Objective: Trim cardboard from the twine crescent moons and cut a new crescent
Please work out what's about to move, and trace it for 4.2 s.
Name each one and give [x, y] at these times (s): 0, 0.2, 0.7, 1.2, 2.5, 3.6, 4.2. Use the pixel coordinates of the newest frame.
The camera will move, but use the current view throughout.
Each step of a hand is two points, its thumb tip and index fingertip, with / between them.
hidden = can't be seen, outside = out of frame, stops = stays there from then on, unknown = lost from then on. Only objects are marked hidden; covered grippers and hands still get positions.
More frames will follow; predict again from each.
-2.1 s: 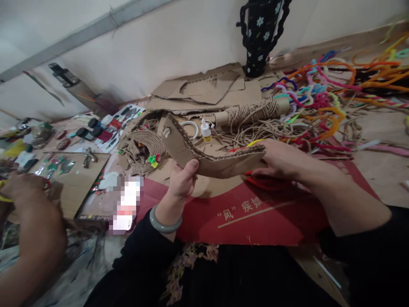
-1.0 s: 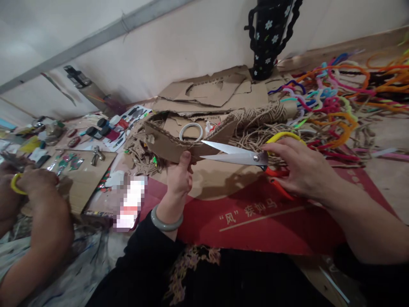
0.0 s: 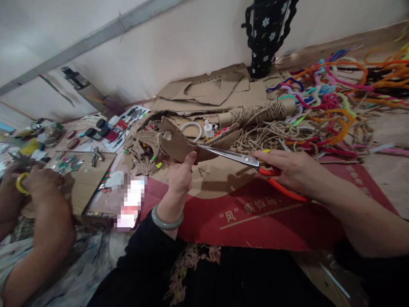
left hand: [197, 149]/[189, 151] [196, 148]/[189, 150] [190, 145]/[184, 147] [197, 148]/[191, 148] [198, 149]/[192, 150] stops
right hand: [260, 168]/[248, 156] [262, 164]/[249, 153] [262, 162]/[251, 152] [263, 159]/[254, 148] [259, 165]/[249, 152] [256, 168]/[245, 156] [253, 166]/[245, 154]

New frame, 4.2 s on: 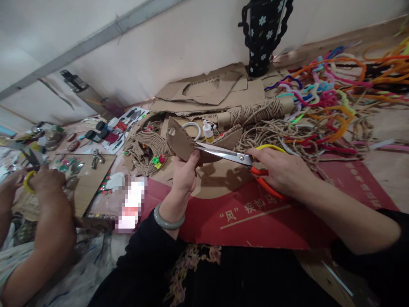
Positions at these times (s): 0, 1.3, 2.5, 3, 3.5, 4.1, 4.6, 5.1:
scissors with red and yellow handles: [245, 159] [244, 160] [244, 163] [249, 155] [239, 166] [266, 174] stops
plain cardboard crescent: [199, 153] [201, 154] [201, 154] [175, 143] [193, 185] hidden hidden hidden
twine crescent moon with orange and pink flowers and hanging star: hidden hidden hidden hidden [202, 168] [239, 160] [246, 152] [246, 147]
left hand: [200, 149]/[193, 148] [200, 148]/[193, 146] [199, 149]/[194, 147] [177, 141]/[170, 143] [211, 169]/[206, 157] [221, 168]/[230, 151] [233, 180]/[243, 175] [230, 174]/[233, 173]
right hand: [252, 165]/[245, 153] [254, 166]/[244, 154] [250, 172]/[240, 160] [252, 166]/[249, 149] [244, 170]/[238, 165] [240, 164]/[241, 170] [251, 149]/[251, 156] [254, 147]/[251, 149]

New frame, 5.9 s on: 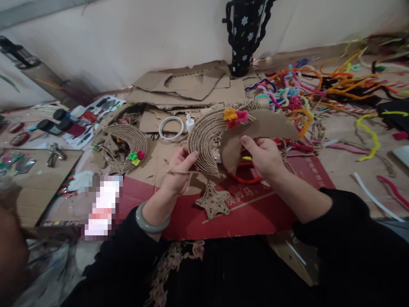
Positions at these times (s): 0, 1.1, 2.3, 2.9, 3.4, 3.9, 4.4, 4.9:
twine crescent moon with orange and pink flowers and hanging star: [204, 139] [210, 159] [209, 158] [208, 154] [192, 148] [191, 147] [194, 148] [199, 149]
left hand: [201, 151]/[194, 152] [218, 163]/[216, 161] [219, 163]/[215, 160] [217, 160]/[215, 158] [200, 156]/[201, 150] [197, 154]/[192, 145] [200, 155]/[195, 148] [202, 157]/[196, 150]
right hand: [235, 137]/[236, 151] [217, 164]/[225, 170] [216, 162]/[225, 171] [211, 158]/[223, 167] [202, 158]/[206, 152] [196, 155]/[201, 152] [200, 157]/[197, 156] [203, 153]/[210, 160]

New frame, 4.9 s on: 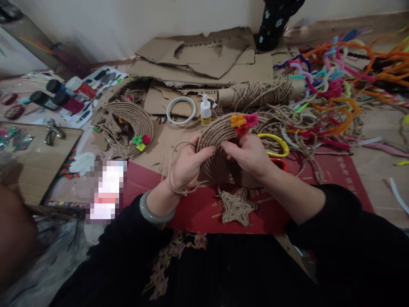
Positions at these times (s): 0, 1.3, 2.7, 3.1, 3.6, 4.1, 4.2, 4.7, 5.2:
twine crescent moon with orange and pink flowers and hanging star: [215, 138] [219, 135] [202, 130] stops
left hand: [219, 148]/[210, 139] [215, 146]/[210, 141] [220, 144]/[214, 146] [216, 147]/[213, 148] [218, 148]/[214, 143] [216, 144]/[211, 141] [217, 144]/[212, 142] [217, 146]/[214, 145] [215, 148]/[213, 146]
right hand: [219, 143]/[227, 152] [255, 111]/[251, 110] [217, 145]/[226, 136] [220, 147]/[221, 140] [222, 144]/[224, 137] [220, 142]/[225, 133] [220, 141]/[225, 132] [221, 142]/[225, 133] [223, 145]/[222, 135]

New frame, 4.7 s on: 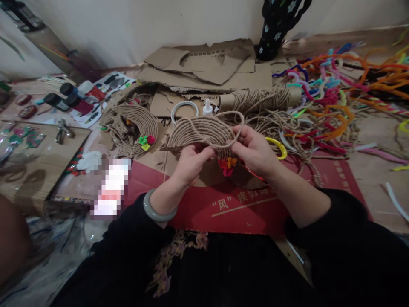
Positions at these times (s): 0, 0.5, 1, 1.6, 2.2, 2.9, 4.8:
twine crescent moon with orange and pink flowers and hanging star: [204, 130] [205, 131] [204, 132] [218, 116] [217, 115] [234, 107] [235, 104]
left hand: [218, 147]/[216, 146] [216, 149]/[214, 147] [216, 150]/[215, 145] [218, 142]/[212, 139] [193, 125]/[188, 134] [161, 118]/[169, 128] [205, 142]/[218, 137]
right hand: [222, 143]/[226, 135] [223, 146]/[223, 137] [223, 148]/[222, 138] [233, 131]/[236, 122] [236, 129]/[239, 120] [256, 114]/[258, 105] [255, 113]/[256, 105]

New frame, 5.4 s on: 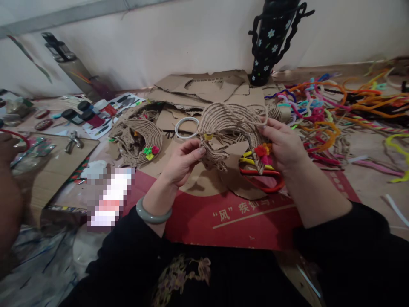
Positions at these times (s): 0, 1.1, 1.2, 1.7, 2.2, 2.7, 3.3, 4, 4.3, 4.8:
twine crescent moon with orange and pink flowers and hanging star: [230, 119] [217, 159] [217, 159] [218, 161] [230, 153] [233, 150] [226, 143] [137, 98] [145, 108] [159, 126]
left hand: [207, 150]/[199, 144] [219, 163]/[215, 159] [219, 164]/[216, 160] [215, 166]/[220, 153] [211, 157]/[211, 150] [207, 154]/[207, 151] [210, 148]/[207, 146] [116, 107]/[119, 111] unknown
right hand: [251, 126]/[252, 121] [219, 164]/[216, 156] [220, 162]/[217, 157] [223, 158]/[217, 159] [254, 172]/[248, 173] [244, 157]/[238, 137] [237, 151]/[232, 130] [238, 143]/[233, 124] [239, 141]/[234, 128] [239, 142]/[233, 132]

